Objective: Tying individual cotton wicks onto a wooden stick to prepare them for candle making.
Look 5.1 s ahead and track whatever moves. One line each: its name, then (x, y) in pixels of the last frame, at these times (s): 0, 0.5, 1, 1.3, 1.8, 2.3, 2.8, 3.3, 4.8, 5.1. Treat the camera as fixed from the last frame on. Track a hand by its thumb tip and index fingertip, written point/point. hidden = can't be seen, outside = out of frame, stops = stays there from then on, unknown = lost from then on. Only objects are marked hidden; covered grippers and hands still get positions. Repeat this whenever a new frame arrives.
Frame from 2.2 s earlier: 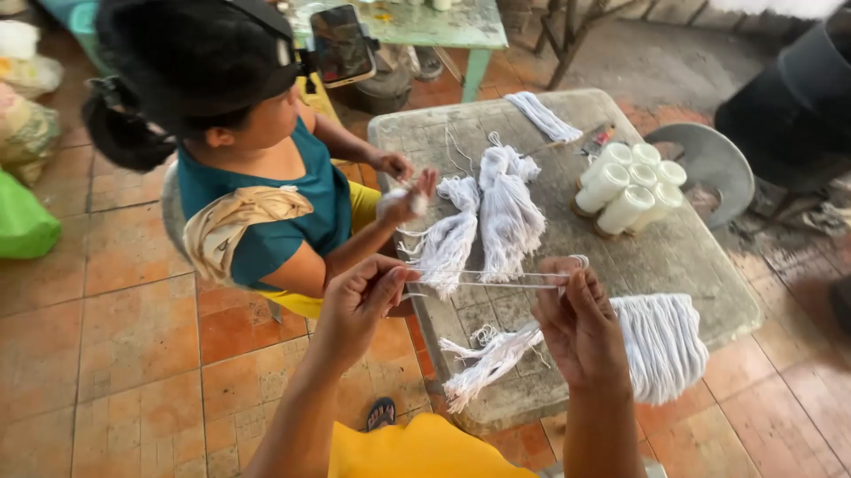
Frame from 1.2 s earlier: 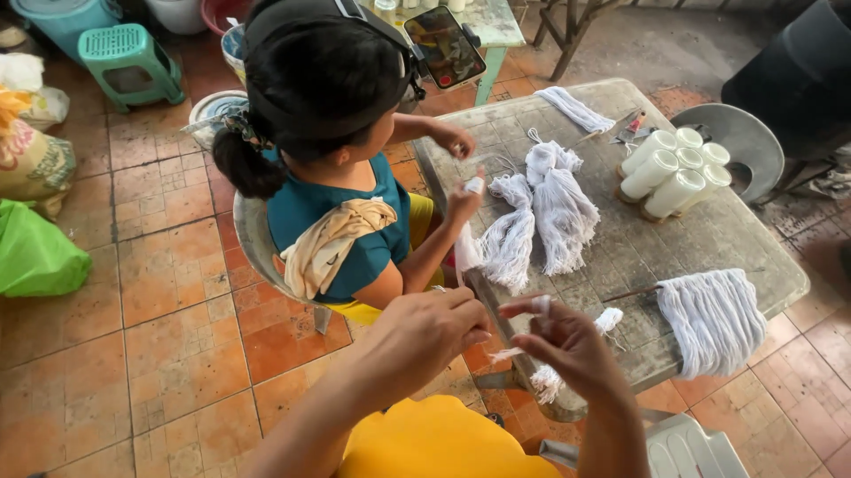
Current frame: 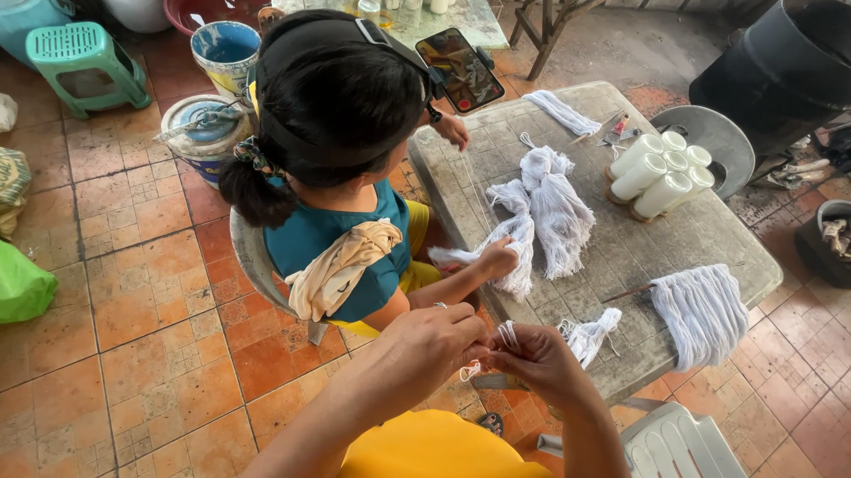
looped bunch of white cotton wicks: (505, 336) (626, 341) (693, 346) (632, 332) (485, 336) (474, 332) (472, 331) (538, 316) (735, 313) (744, 280)
left hand: (482, 356)/(474, 355) (555, 327)/(546, 325) (640, 316)/(633, 315) (546, 298)/(536, 286) (473, 332)/(478, 332) (465, 329)/(466, 325) (463, 328)/(465, 323) (485, 313)/(484, 319) (733, 321)/(728, 326) (738, 301)/(731, 306)
right hand: (488, 358)/(484, 357) (617, 349)/(608, 352) (677, 360)/(676, 366) (612, 342)/(605, 348) (465, 348)/(464, 346) (454, 345)/(464, 353) (453, 344)/(455, 348) (525, 310)/(522, 319) (733, 313)/(714, 302) (740, 278)/(724, 272)

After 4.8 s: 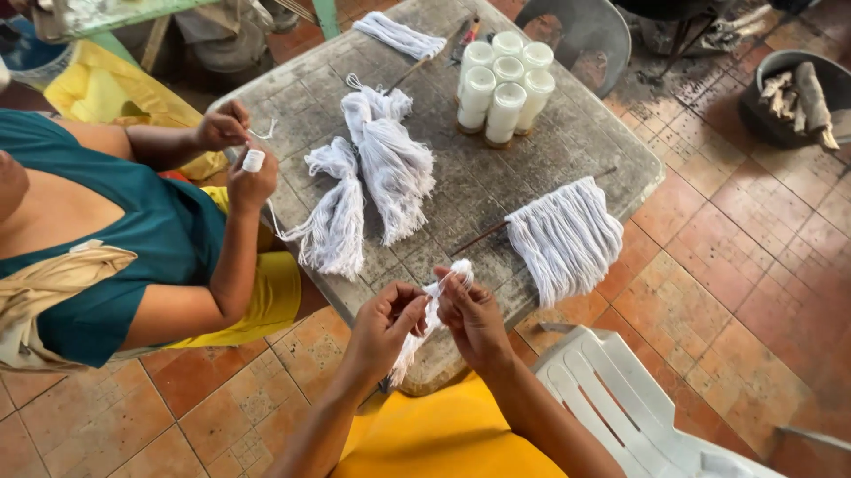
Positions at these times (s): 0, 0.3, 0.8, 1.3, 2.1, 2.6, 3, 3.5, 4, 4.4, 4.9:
looped bunch of white cotton wicks: (445, 281) (462, 235) (512, 210) (531, 201) (532, 225) (531, 230) (531, 221) (586, 146) (583, 158) (574, 178) (479, 196)
left hand: (422, 299)/(427, 302) (439, 269)/(441, 274) (500, 242)/(504, 244) (519, 219)/(494, 204) (524, 216)/(523, 218) (530, 207)/(528, 202) (519, 207)/(501, 188) (502, 249)/(505, 245) (455, 231)/(449, 238) (482, 207)/(483, 208) (478, 242)/(480, 240)
right hand: (452, 279)/(436, 268) (464, 231)/(448, 227) (502, 217)/(494, 220) (504, 218)/(506, 224) (515, 247)/(520, 247) (515, 252)/(515, 250) (514, 245)/(516, 245) (570, 145)/(578, 159) (568, 163)/(574, 171) (554, 194)/(558, 201) (478, 211)/(474, 205)

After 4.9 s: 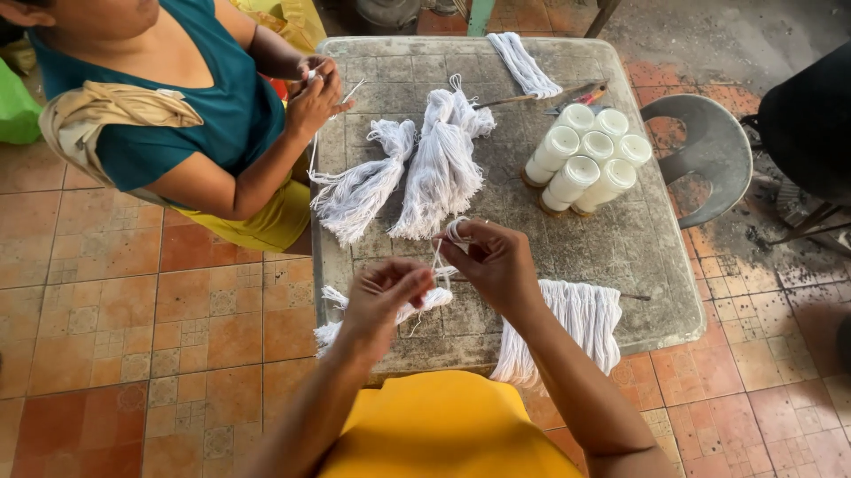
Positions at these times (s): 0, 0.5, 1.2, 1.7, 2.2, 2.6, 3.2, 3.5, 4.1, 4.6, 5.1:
looped bunch of white cotton wicks: (452, 236) (499, 273) (508, 268) (500, 266) (493, 266) (490, 262) (493, 257) (496, 256) (498, 274) (488, 285) (491, 261)
left hand: (427, 277)/(431, 276) (462, 276)/(480, 271) (478, 281)/(476, 283) (486, 281)/(487, 272) (461, 263)/(460, 260) (464, 264)/(465, 264) (485, 287)/(480, 260) (470, 279)/(473, 279) (474, 287)/(474, 287) (477, 267)/(472, 270) (463, 273)/(459, 278)
right hand: (439, 247)/(440, 240) (482, 286)/(484, 291) (479, 283)/(489, 284) (493, 270)/(495, 284) (488, 275)/(477, 273) (481, 273)/(465, 265) (482, 266)/(482, 274) (492, 261)/(483, 262) (480, 277)/(470, 279) (459, 295)/(460, 296) (470, 276)/(471, 284)

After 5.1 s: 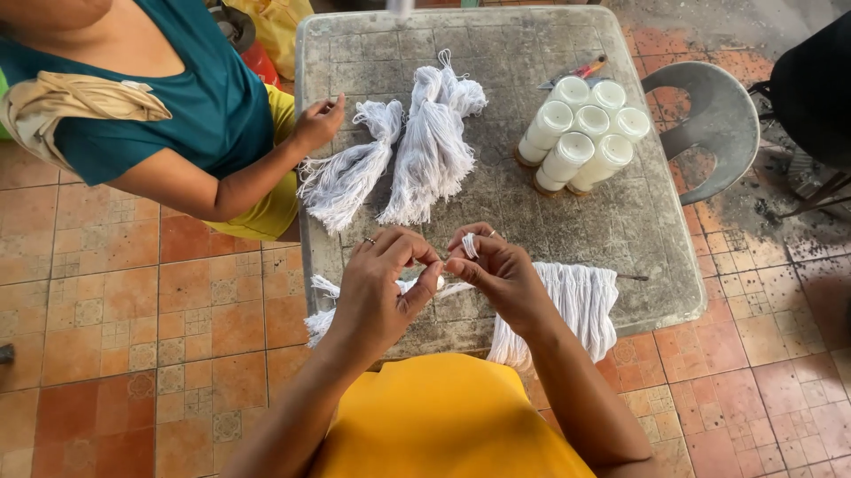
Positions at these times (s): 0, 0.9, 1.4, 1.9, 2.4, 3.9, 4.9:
looped bunch of white cotton wicks: (468, 248) (478, 247) (480, 256) (516, 260) (435, 292) (490, 325) (497, 324)
single white cotton wick: hidden hidden hidden hidden hidden (390, 297) (276, 283)
left hand: (438, 262)/(434, 268) (460, 264)/(443, 267) (423, 275)/(421, 305) (408, 320)/(400, 317) (420, 295)/(418, 302) (388, 295)/(383, 299) (217, 232)/(222, 235)
right hand: (447, 265)/(450, 272) (509, 236)/(457, 206) (529, 214)/(516, 222) (514, 245)/(504, 262) (421, 300)/(422, 298) (418, 319)/(407, 294) (419, 320)/(410, 294)

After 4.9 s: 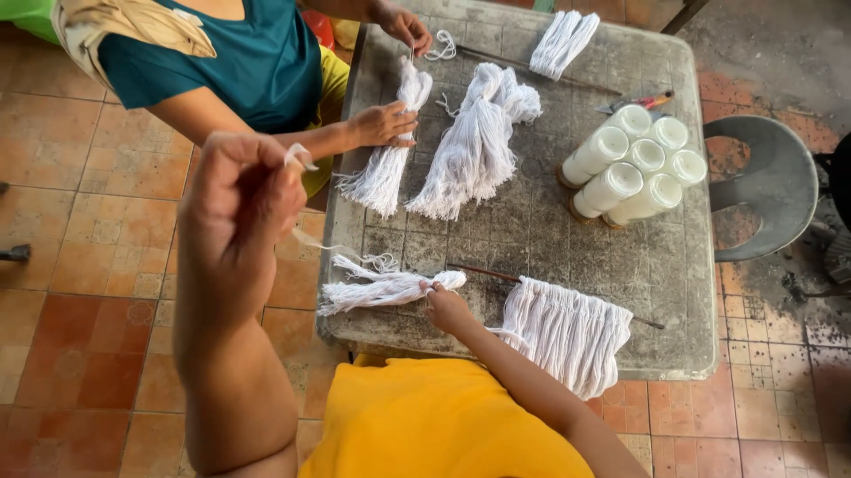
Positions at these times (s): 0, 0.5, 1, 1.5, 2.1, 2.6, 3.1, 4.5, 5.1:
looped bunch of white cotton wicks: (503, 332) (462, 272) (488, 286) (502, 273) (580, 289) (531, 337) (515, 279) (232, 302) (293, 181)
single white cotton wick: (312, 239) (449, 265) (467, 271) (471, 267) (478, 264) (418, 244) (432, 236) (176, 292) (226, 197)
left hand: (284, 174)/(286, 178) (440, 273)/(434, 276) (466, 280)/(463, 279) (462, 286)/(456, 289) (403, 248)/(406, 259) (399, 296)/(398, 293) (433, 238)/(427, 240) (136, 311)/(155, 303) (187, 212)/(209, 211)
right hand: (426, 309)/(422, 282) (455, 270)/(443, 280) (469, 279)/(461, 276) (487, 259)/(475, 253) (588, 271)/(577, 269) (541, 318)/(533, 319) (486, 278)/(488, 279) (208, 299)/(207, 312) (266, 181)/(263, 184)

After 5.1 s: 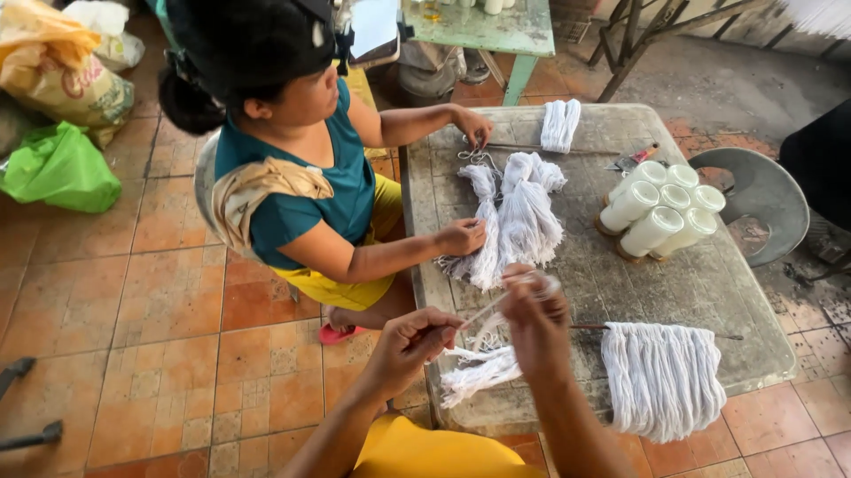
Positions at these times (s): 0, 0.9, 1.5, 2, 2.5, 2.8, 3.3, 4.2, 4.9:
looped bunch of white cotton wicks: (543, 285) (567, 264) (510, 369) (430, 394) (432, 421) (430, 417) (440, 413) (716, 360) (645, 326)
single white cotton wick: (484, 311) (431, 247) (461, 370) (366, 387) (362, 404) (361, 398) (370, 399) (590, 336) (579, 336)
left hand: (452, 331)/(466, 326) (358, 218)/(370, 217) (296, 88)/(303, 80) (292, 64)/(300, 54) (321, 64)/(331, 43) (330, 72)/(342, 46) (326, 77)/(335, 44) (495, 281)/(495, 288) (534, 335)/(535, 337)
right hand: (518, 290)/(511, 293) (549, 279)/(535, 281) (490, 366)/(478, 366) (417, 390)/(415, 387) (422, 412)/(416, 415) (421, 404)/(412, 407) (426, 405)/(421, 401) (695, 343)/(694, 348) (625, 325)/(623, 328)

